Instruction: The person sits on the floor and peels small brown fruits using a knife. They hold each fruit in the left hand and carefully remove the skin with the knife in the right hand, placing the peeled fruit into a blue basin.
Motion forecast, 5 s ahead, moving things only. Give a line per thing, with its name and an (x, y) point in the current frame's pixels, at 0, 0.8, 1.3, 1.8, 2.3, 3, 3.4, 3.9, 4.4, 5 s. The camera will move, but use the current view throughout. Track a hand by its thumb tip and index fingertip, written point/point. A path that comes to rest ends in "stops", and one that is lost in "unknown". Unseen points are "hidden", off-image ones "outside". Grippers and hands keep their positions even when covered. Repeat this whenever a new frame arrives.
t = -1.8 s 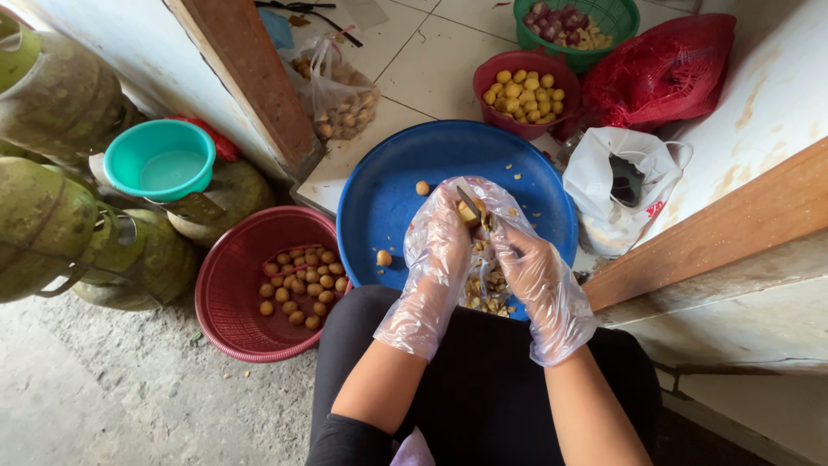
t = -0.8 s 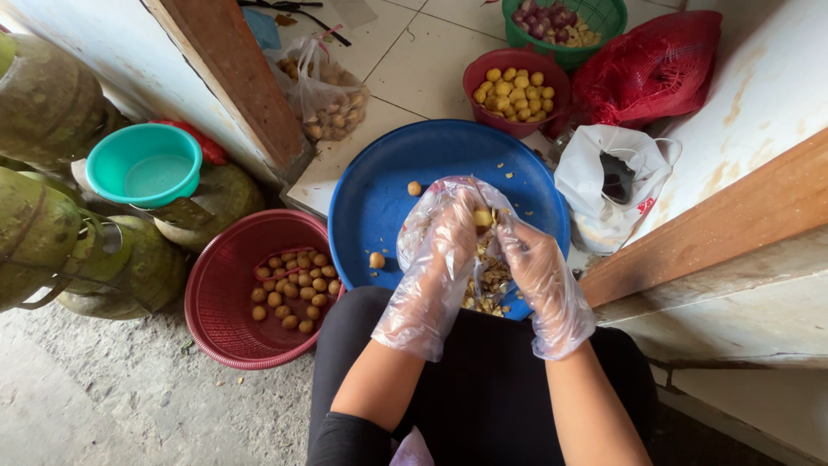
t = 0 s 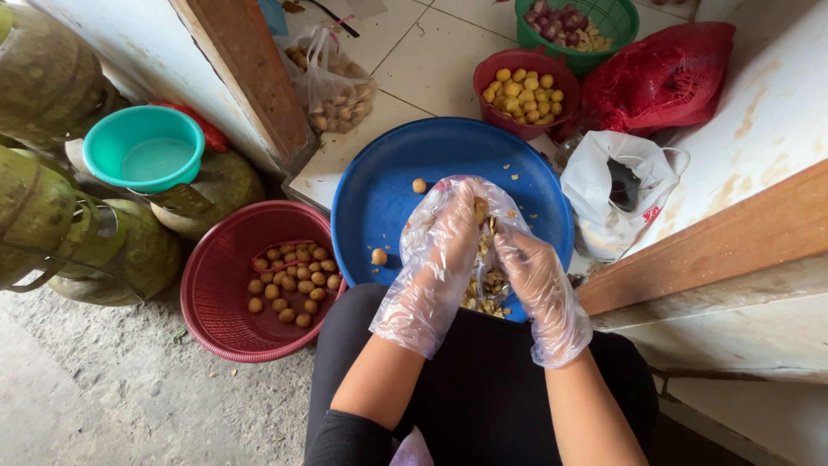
small paring knife: (489, 219) (493, 211) (505, 212) (475, 211) (478, 209) (478, 209) (492, 198) (477, 211) (499, 205) (470, 212)
small round yellow-brown fruit: (479, 210) (490, 220) (499, 230) (482, 205) (485, 210) (483, 208) (493, 227) (479, 211) (484, 209) (475, 197)
left hand: (461, 192)/(469, 193) (477, 193)/(500, 199) (502, 202)/(514, 229) (476, 188)/(491, 199) (478, 198)/(482, 199) (468, 190)/(480, 196) (483, 195)/(490, 216) (467, 182)/(481, 192) (473, 182)/(493, 199) (456, 188)/(468, 186)

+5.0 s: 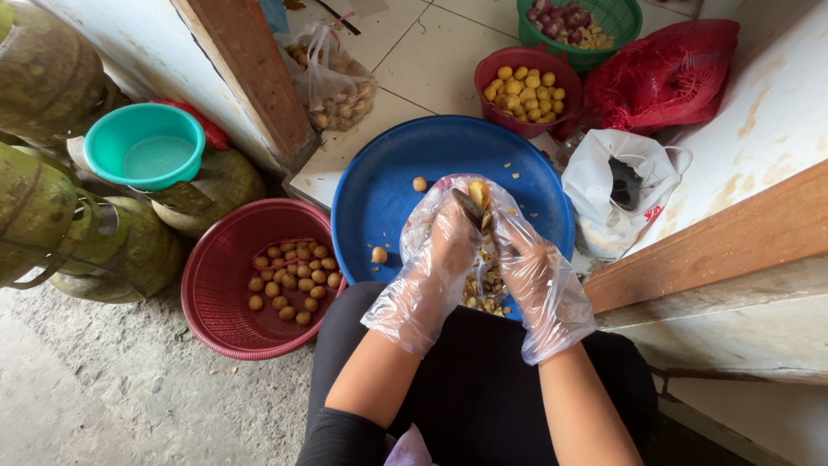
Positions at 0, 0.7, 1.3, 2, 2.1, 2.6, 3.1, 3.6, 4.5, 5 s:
small paring knife: (471, 210) (469, 208) (475, 206) (499, 196) (490, 206) (488, 202) (501, 193) (473, 211) (521, 200) (508, 221)
small round yellow-brown fruit: (476, 195) (476, 196) (479, 200) (497, 215) (490, 208) (489, 214) (496, 215) (481, 202) (505, 221) (479, 213)
left hand: (457, 185)/(469, 184) (492, 220)/(493, 200) (464, 200)/(476, 194) (488, 199)/(502, 204) (473, 190)/(486, 190) (481, 204)/(489, 202) (495, 198)/(501, 202) (468, 187)/(472, 187) (508, 202)/(530, 216) (474, 192)/(481, 195)
right hand: (496, 233)/(494, 208) (490, 232)/(493, 208) (498, 234)/(496, 207) (507, 221)/(501, 209) (503, 231)/(499, 210) (504, 231)/(501, 206) (511, 219)/(504, 213) (496, 235)/(496, 215) (532, 213)/(510, 209) (513, 224)/(503, 248)

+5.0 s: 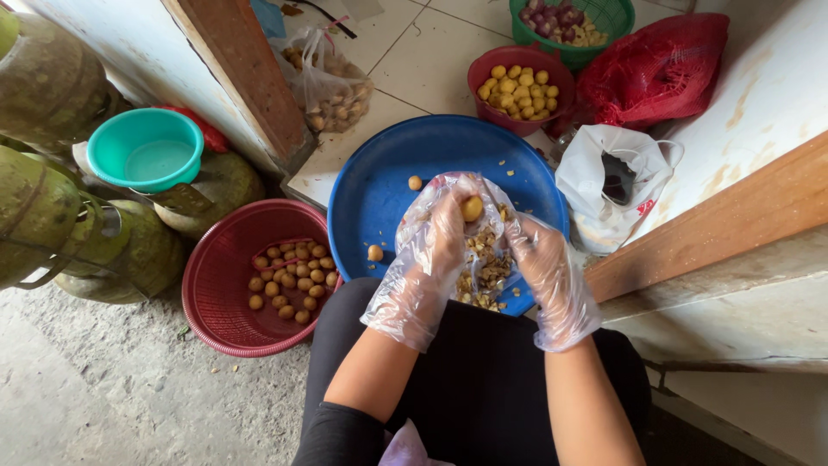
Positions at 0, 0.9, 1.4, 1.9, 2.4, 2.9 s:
small paring knife: (501, 216) (489, 208) (467, 211) (468, 212) (487, 198) (493, 204)
small round yellow-brown fruit: (472, 208) (482, 215) (473, 204) (475, 205) (487, 220) (487, 221)
left hand: (466, 187)/(473, 191) (469, 185)/(490, 189) (453, 180)/(467, 187) (460, 173)/(473, 177) (478, 186)/(484, 192) (475, 189)/(494, 200)
right hand: (505, 219)/(497, 242) (498, 220)/(485, 227) (485, 234)/(480, 217) (489, 235)/(488, 213) (497, 226)/(493, 217) (497, 225)/(488, 218)

